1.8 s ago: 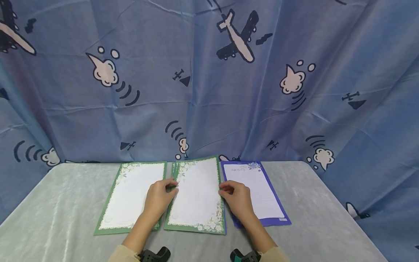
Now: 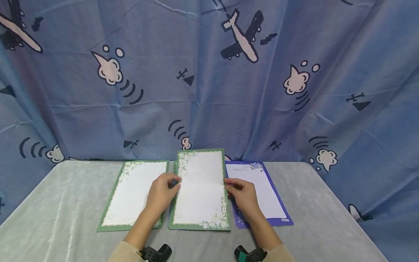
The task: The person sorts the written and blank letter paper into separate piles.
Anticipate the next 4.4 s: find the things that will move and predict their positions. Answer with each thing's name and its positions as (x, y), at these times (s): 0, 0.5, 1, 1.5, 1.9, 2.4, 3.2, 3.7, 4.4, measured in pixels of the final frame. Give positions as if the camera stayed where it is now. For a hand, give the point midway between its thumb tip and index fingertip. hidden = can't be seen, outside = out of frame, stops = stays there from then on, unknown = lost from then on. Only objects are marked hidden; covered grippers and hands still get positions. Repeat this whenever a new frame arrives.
green-bordered letter paper: (201, 188) (200, 189) (200, 190) (197, 184) (187, 179) (167, 170) (148, 166) (145, 173) (144, 181)
left hand: (188, 182) (188, 180) (186, 179) (183, 171) (173, 165) (152, 155) (132, 153) (129, 157) (130, 166)
right hand: (232, 183) (231, 183) (230, 183) (230, 177) (221, 172) (204, 162) (184, 160) (182, 166) (179, 174)

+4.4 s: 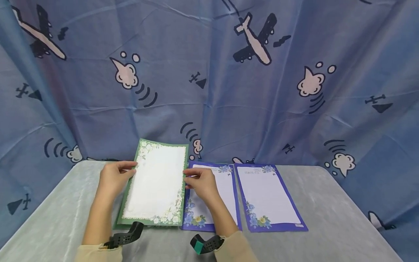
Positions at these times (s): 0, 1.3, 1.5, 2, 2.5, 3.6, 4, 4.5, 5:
green-bordered letter paper: (157, 182) (155, 193) (155, 194) stops
left hand: (144, 167) (143, 179) (143, 180) (143, 183) (141, 182) (143, 184) (143, 184) (150, 174) (186, 173)
right hand: (191, 176) (186, 188) (186, 188) (185, 189) (182, 187) (181, 187) (181, 186) (185, 174) (216, 173)

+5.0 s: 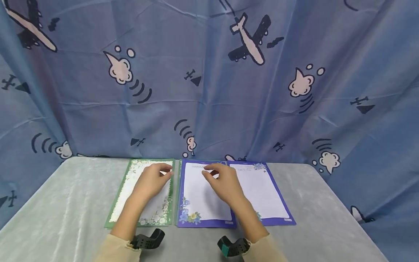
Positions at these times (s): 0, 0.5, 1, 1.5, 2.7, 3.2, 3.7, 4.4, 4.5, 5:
purple-bordered letter paper: (205, 193) (205, 193) (208, 192) (208, 193) (210, 194) (208, 192) (209, 192) (210, 190) (212, 189) (222, 172)
left hand: (180, 169) (192, 181) (192, 184) (193, 185) (194, 187) (192, 187) (193, 187) (196, 181) (197, 179) (205, 164)
right hand: (210, 170) (229, 177) (234, 182) (232, 185) (233, 184) (234, 184) (234, 184) (234, 181) (235, 179) (246, 166)

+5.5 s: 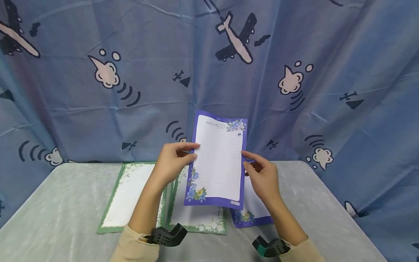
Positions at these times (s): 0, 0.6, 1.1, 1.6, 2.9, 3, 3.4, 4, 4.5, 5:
purple-bordered letter paper: (218, 160) (229, 161) (239, 165) (244, 179) (249, 193) stops
left hand: (204, 152) (211, 156) (219, 162) (225, 174) (233, 192) (234, 193) (236, 194) (237, 194) (229, 185) (207, 178)
right hand: (250, 157) (264, 152) (272, 156) (271, 165) (272, 184) (272, 184) (274, 184) (273, 184) (266, 180) (238, 179)

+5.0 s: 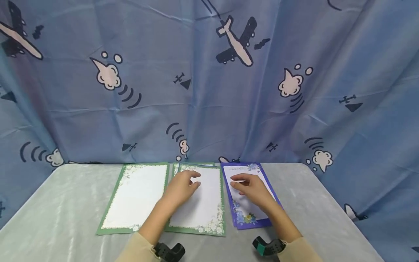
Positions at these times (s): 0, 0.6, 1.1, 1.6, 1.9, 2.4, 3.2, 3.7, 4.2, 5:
green-bordered letter paper: (198, 199) (196, 199) (196, 198) (197, 194) (197, 193) (197, 192) (199, 187) (201, 184) (194, 186) (151, 162)
left hand: (207, 179) (187, 191) (188, 192) (186, 191) (187, 190) (187, 188) (188, 180) (188, 175) (180, 166) (144, 150)
right hand: (238, 181) (231, 187) (228, 188) (228, 188) (228, 188) (229, 185) (229, 180) (233, 174) (230, 166) (198, 145)

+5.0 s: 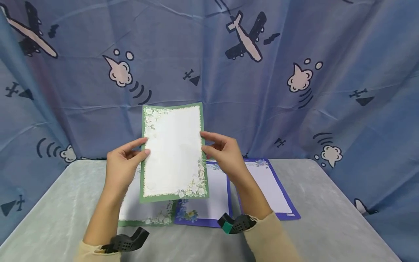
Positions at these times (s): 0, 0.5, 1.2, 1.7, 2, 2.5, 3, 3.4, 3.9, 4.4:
green-bordered letter paper: (174, 152) (161, 153) (156, 165) (151, 172) (151, 176) (150, 182) (151, 187) stops
left hand: (156, 145) (142, 142) (139, 153) (138, 159) (139, 163) (139, 169) (141, 174) (142, 179) (143, 179) (143, 173)
right hand: (209, 140) (197, 141) (188, 153) (182, 161) (183, 164) (181, 172) (181, 177) (181, 178) (181, 177) (185, 170)

